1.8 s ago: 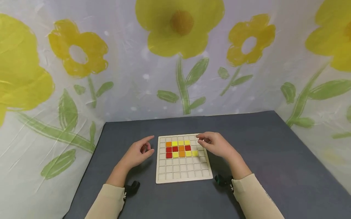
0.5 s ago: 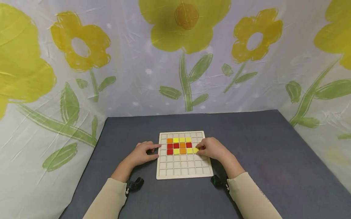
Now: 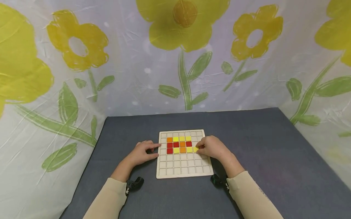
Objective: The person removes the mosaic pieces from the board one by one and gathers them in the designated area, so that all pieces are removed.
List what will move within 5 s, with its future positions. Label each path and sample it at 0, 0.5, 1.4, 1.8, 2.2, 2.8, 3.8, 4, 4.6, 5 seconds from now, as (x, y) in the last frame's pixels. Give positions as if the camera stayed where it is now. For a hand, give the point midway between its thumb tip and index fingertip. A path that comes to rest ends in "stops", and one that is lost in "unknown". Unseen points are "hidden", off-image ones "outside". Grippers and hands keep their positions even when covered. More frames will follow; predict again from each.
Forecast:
yellow square tile: (195, 150) (196, 149) (197, 147) (199, 143) (205, 137) (211, 131) (221, 131) (222, 133) stops
right hand: (192, 150) (192, 150) (193, 147) (195, 143) (200, 137) (206, 131) (217, 131) (218, 132) stops

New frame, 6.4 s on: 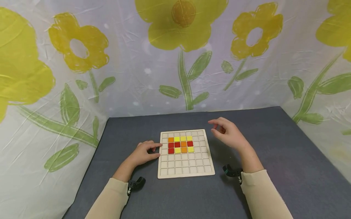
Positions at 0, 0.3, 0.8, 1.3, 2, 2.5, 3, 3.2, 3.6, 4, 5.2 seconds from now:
yellow square tile: (191, 150) (191, 150) (191, 150) (191, 150) (191, 150) (190, 150) (190, 150) (190, 150) (190, 149) (191, 146) (218, 124)
right hand: (205, 126) (199, 130) (192, 137) (189, 143) (188, 149) (189, 151) (188, 150) (188, 150) (188, 150) (188, 147) (215, 125)

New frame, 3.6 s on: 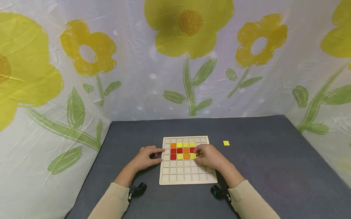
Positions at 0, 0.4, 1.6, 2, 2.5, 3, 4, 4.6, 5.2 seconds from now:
yellow square tile: (193, 156) (194, 153) (221, 131) (231, 130) (234, 133) (237, 141) stops
right hand: (190, 156) (191, 154) (218, 132) (227, 131) (231, 134) (232, 140) (232, 135) (223, 125) (198, 131)

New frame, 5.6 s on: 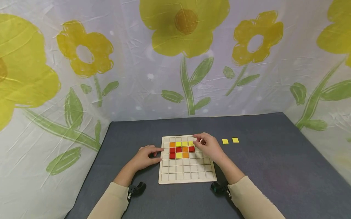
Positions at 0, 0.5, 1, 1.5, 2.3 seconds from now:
right hand: (188, 139) (188, 146) (189, 149) (189, 149) (191, 147)

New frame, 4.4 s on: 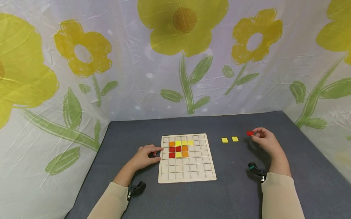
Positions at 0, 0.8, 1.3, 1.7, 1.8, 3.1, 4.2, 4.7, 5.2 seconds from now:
red square tile: (250, 133) (245, 139) stops
yellow square tile: (190, 142) (190, 142) (190, 142) (190, 142) (190, 142) (191, 142) (190, 142) (190, 141) (197, 132)
right hand: (246, 133) (243, 137) (241, 134) (221, 129) (217, 129) (186, 139) (186, 143) (186, 141) (193, 132)

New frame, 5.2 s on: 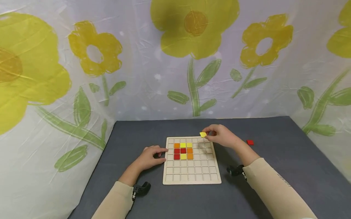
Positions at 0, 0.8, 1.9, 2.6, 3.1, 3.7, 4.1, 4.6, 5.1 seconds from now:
yellow square tile: (203, 134) (235, 125) (264, 136) (263, 141) stops
right hand: (199, 134) (230, 126) (258, 135) (257, 139) (252, 133) (232, 131) (213, 131) (198, 133) (189, 136)

